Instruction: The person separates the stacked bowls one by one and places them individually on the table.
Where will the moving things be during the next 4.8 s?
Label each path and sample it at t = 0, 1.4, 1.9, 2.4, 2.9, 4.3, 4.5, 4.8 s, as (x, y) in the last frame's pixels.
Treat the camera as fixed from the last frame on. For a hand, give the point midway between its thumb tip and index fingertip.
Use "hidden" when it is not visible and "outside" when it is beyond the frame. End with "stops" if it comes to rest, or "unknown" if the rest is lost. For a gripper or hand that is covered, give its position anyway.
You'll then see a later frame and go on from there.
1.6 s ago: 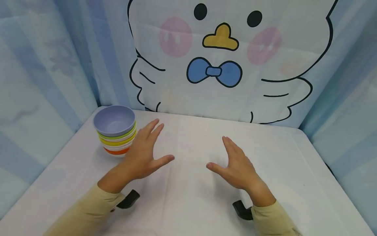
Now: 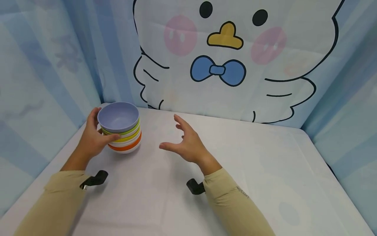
lavender bowl: (118, 117) (143, 120) (143, 120) (142, 120) (143, 119) (191, 109) (192, 112) (191, 115)
lime green bowl: (123, 133) (137, 137) (136, 137) (136, 137) (135, 136) (143, 125) stops
yellow bowl: (124, 139) (136, 139) (136, 139) (135, 139) (135, 139) (147, 141) stops
orange and white nested bowls: (125, 146) (147, 149) stops
left hand: (112, 119) (144, 128) stops
right hand: (168, 129) (149, 120) (148, 119) (148, 119) (149, 119) (195, 110) (196, 113) (195, 116)

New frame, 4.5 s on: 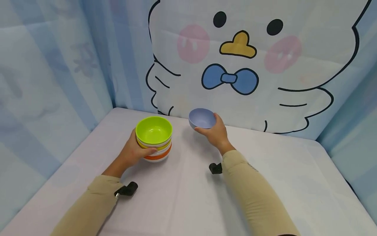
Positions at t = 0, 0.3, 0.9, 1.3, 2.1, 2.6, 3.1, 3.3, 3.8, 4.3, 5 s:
white bowl: (155, 146) (156, 145) (156, 146) (155, 146) (155, 146) (155, 146) (147, 145) (144, 144) stops
yellow bowl: (158, 148) (158, 149) (158, 149) (158, 148) (158, 149) (159, 149) (146, 148) (144, 147) stops

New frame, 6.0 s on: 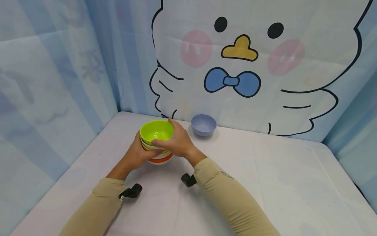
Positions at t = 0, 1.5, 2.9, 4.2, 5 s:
lime green bowl: (157, 132) (213, 116) (231, 134) (230, 131) (230, 131)
white bowl: (150, 146) (158, 137) stops
yellow bowl: (148, 149) (161, 151) stops
right hand: (163, 129) (217, 116) (236, 133) (236, 134) (227, 122)

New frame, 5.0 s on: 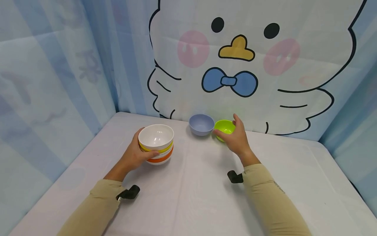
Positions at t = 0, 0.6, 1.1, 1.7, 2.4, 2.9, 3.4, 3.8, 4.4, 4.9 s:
white bowl: (156, 137) (158, 137) (156, 137) (155, 135) (166, 129) (190, 127) (198, 136) (198, 144) stops
yellow bowl: (159, 151) (156, 151) (146, 150) (145, 149) (153, 143) (155, 140) stops
right hand: (224, 122) (173, 132) (160, 134) (160, 134) (172, 127) (195, 126) (203, 136) (203, 143) stops

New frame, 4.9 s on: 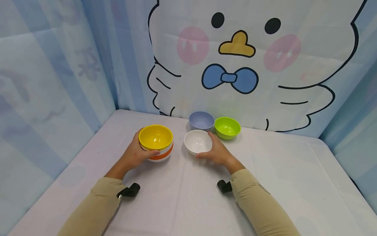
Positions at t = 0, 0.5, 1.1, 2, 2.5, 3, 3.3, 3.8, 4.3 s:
yellow bowl: (156, 138) (156, 138) (156, 138) (154, 137) (154, 137) (154, 137) (155, 136) (173, 127) (208, 130)
white bowl: (164, 151) (163, 151) (161, 151) (145, 150) (145, 150) (146, 150) (146, 150) (153, 141) (156, 140)
right hand: (204, 142) (202, 135) (173, 134) (158, 136) (159, 136) (159, 134) (160, 133) (177, 126) (210, 130)

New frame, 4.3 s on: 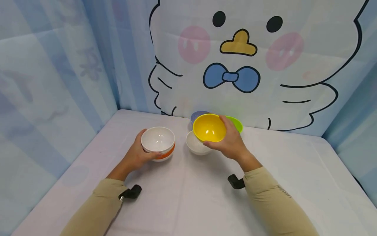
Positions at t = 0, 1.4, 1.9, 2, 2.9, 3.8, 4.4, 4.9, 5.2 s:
yellow bowl: (210, 129) (231, 149) stops
right hand: (212, 129) (234, 147) (233, 145) unknown

